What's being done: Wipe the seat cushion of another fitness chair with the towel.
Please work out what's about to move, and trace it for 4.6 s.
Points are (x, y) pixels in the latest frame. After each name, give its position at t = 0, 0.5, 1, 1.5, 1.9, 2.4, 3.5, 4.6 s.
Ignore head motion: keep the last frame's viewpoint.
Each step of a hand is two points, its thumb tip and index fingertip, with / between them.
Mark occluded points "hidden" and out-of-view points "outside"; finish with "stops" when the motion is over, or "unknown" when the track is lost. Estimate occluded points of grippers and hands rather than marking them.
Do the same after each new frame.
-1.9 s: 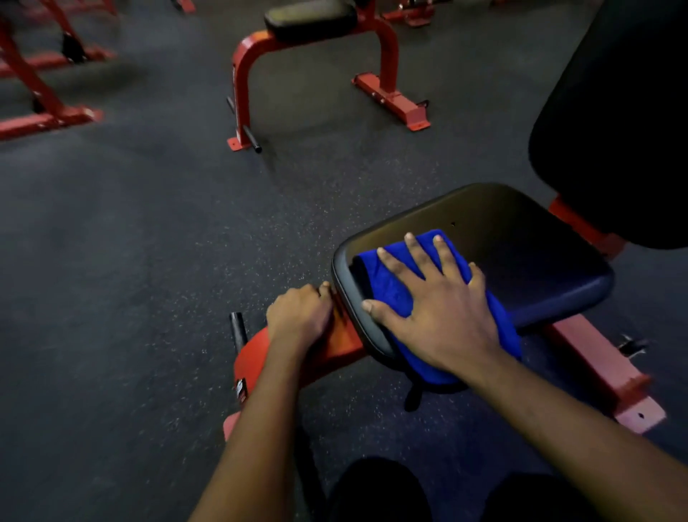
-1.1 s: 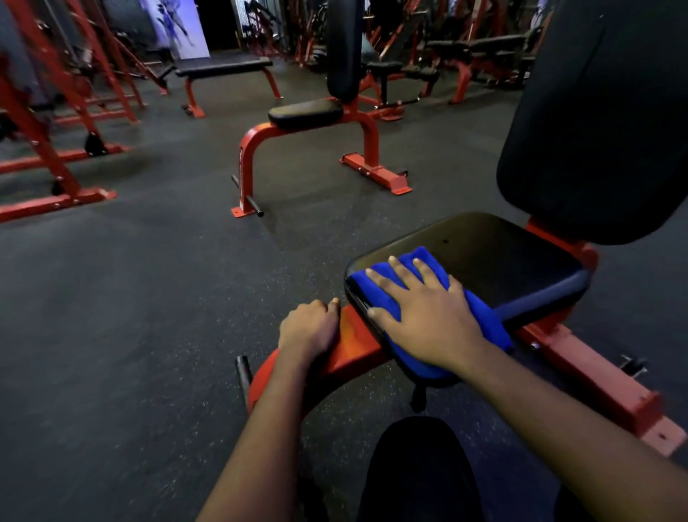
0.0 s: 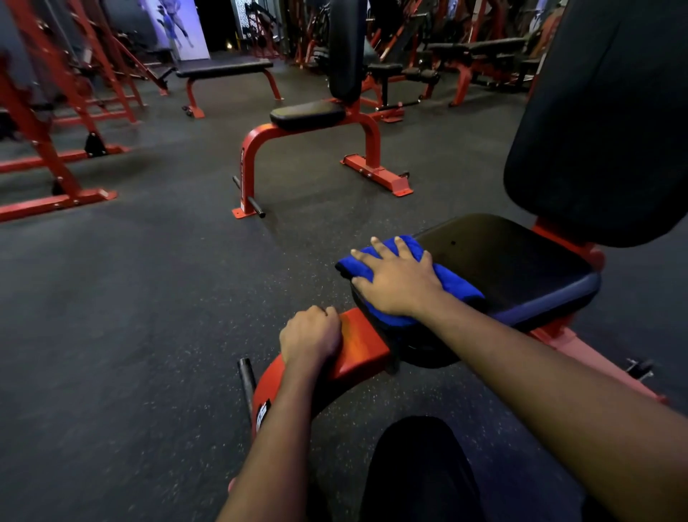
blue towel: (406, 280) (406, 278) (424, 263) (428, 288) (426, 297) (456, 321) (432, 303) (431, 260)
right hand: (353, 278)/(354, 248) (352, 275)/(353, 247) (375, 258)/(377, 236) (376, 289)/(367, 255) (371, 296)/(364, 261) (409, 316)/(399, 279) (377, 288)/(374, 259) (384, 253)/(387, 233)

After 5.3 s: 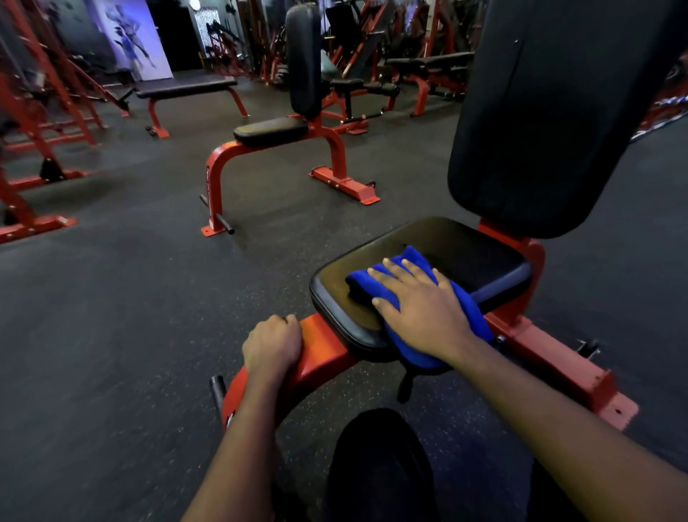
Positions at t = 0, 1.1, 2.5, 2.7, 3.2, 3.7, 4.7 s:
blue towel: (421, 306) (458, 291) (434, 239) (438, 247) (446, 244) (445, 240) (480, 247)
left hand: (285, 316)/(278, 329) (285, 286)/(289, 302) (318, 248)/(317, 264) stops
right hand: (376, 296)/(372, 265) (420, 270)/(424, 244) (393, 234)/(388, 219) (401, 251)/(385, 233) (409, 247)/(397, 228) (408, 235)/(402, 218) (435, 239)/(438, 219)

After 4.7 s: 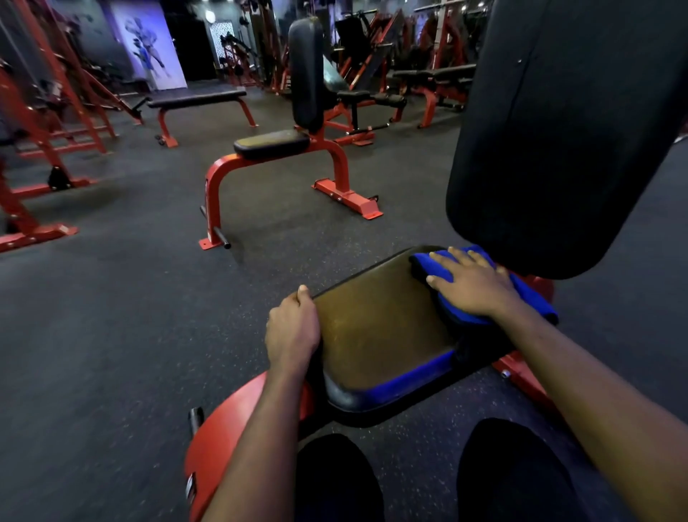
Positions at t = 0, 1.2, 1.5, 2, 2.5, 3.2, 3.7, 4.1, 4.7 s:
blue towel: (479, 286) (489, 315) (497, 310) (427, 266) (415, 268) (367, 354) (399, 381) (437, 367) (466, 354)
left hand: (299, 286)/(300, 300) (297, 288)/(300, 301) (298, 288)/(301, 301) (297, 284)/(302, 296) (291, 283)/(297, 298) (269, 331)/(273, 347) (284, 350)/(277, 361) stops
right hand: (429, 276)/(433, 252) (444, 286)/(461, 264) (459, 282)/(475, 262) (383, 257)/(385, 244) (375, 258)/(379, 251) (312, 349)/(305, 313) (366, 361)/(385, 329) (414, 341)/(443, 319) (456, 323)/(496, 311)

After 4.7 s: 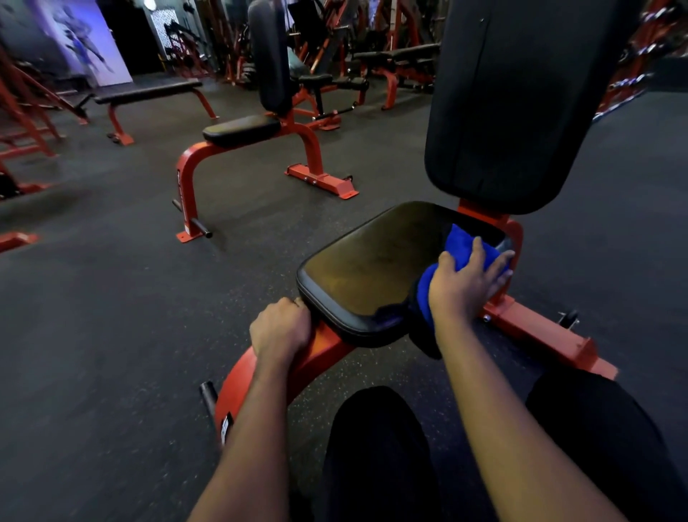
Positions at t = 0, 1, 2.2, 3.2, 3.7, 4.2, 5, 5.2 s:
blue towel: (457, 280) (487, 249) (440, 213) (401, 209) (381, 217) (352, 230) (329, 268) (334, 275)
left hand: (296, 297)/(288, 311) (301, 301)/(302, 315) (294, 298)/(289, 309) (291, 294)/(287, 309) (269, 287)/(269, 307) (246, 329)/(247, 345) stops
right hand: (447, 253)/(478, 240) (460, 228)/(473, 214) (407, 205)/(411, 193) (369, 211)/(370, 212) (344, 222)/(350, 220) (310, 242)/(319, 236) (281, 300)/(282, 291) (287, 308)/(281, 299)

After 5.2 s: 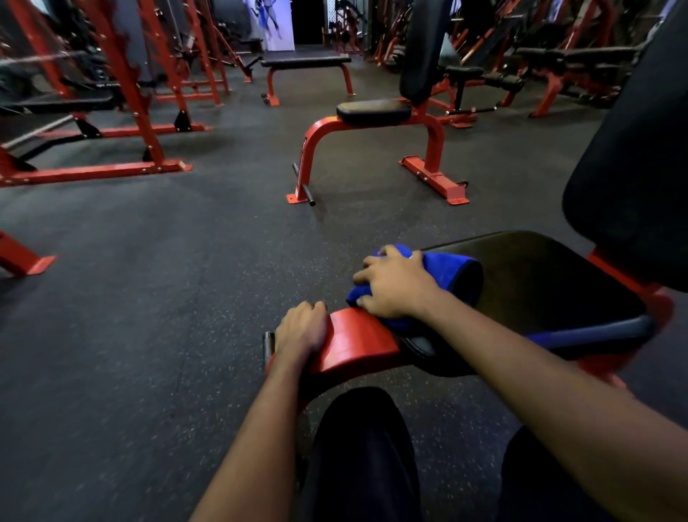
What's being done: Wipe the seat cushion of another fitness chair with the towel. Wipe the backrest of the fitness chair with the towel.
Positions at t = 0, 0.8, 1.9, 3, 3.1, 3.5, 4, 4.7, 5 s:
blue towel: (415, 284) (418, 304) (576, 212) (638, 211) (625, 193) (650, 213) (646, 191) outside outside
left hand: (315, 305)/(314, 318) (316, 307)/(312, 319) (574, 197)/(557, 164) (671, 185)/(607, 185) (648, 174)/(591, 174) (672, 208)/(606, 190) (680, 223)/(658, 163) outside outside
right hand: (359, 300)/(356, 288) (363, 300)/(360, 286) outside/(603, 175) outside outside outside outside outside outside

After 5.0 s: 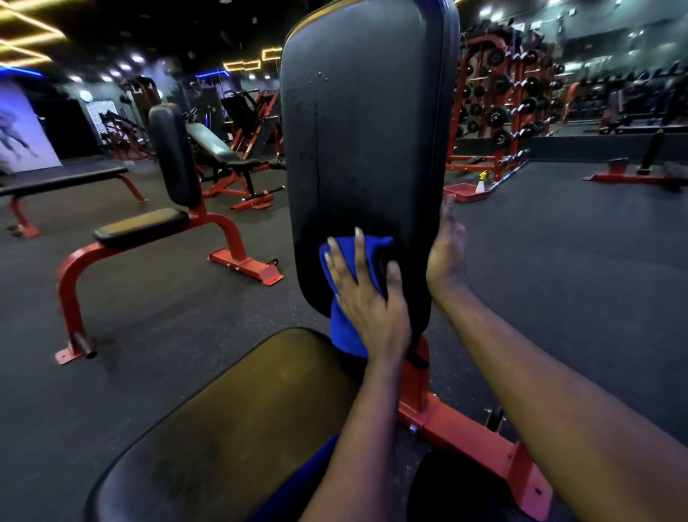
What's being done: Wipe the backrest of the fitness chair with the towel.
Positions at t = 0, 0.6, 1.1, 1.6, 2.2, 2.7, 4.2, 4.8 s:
blue towel: (356, 292) (366, 282) (378, 269) (366, 233) (363, 259) (366, 233) (301, 236) (304, 255)
left hand: (395, 258)/(361, 231) (412, 262)/(377, 225) (430, 256)/(404, 215) (415, 202)/(388, 164) (407, 237)/(381, 204) (421, 205)/(392, 165) (311, 206)/(287, 192) (326, 228)/(302, 209)
right hand: (446, 192)/(422, 230) (446, 193)/(416, 233) (445, 196)/(421, 228) (444, 200)/(410, 219) (452, 163)/(428, 165) (461, 81)/(440, 85) (459, 80)/(426, 131) (463, 75)/(430, 119)

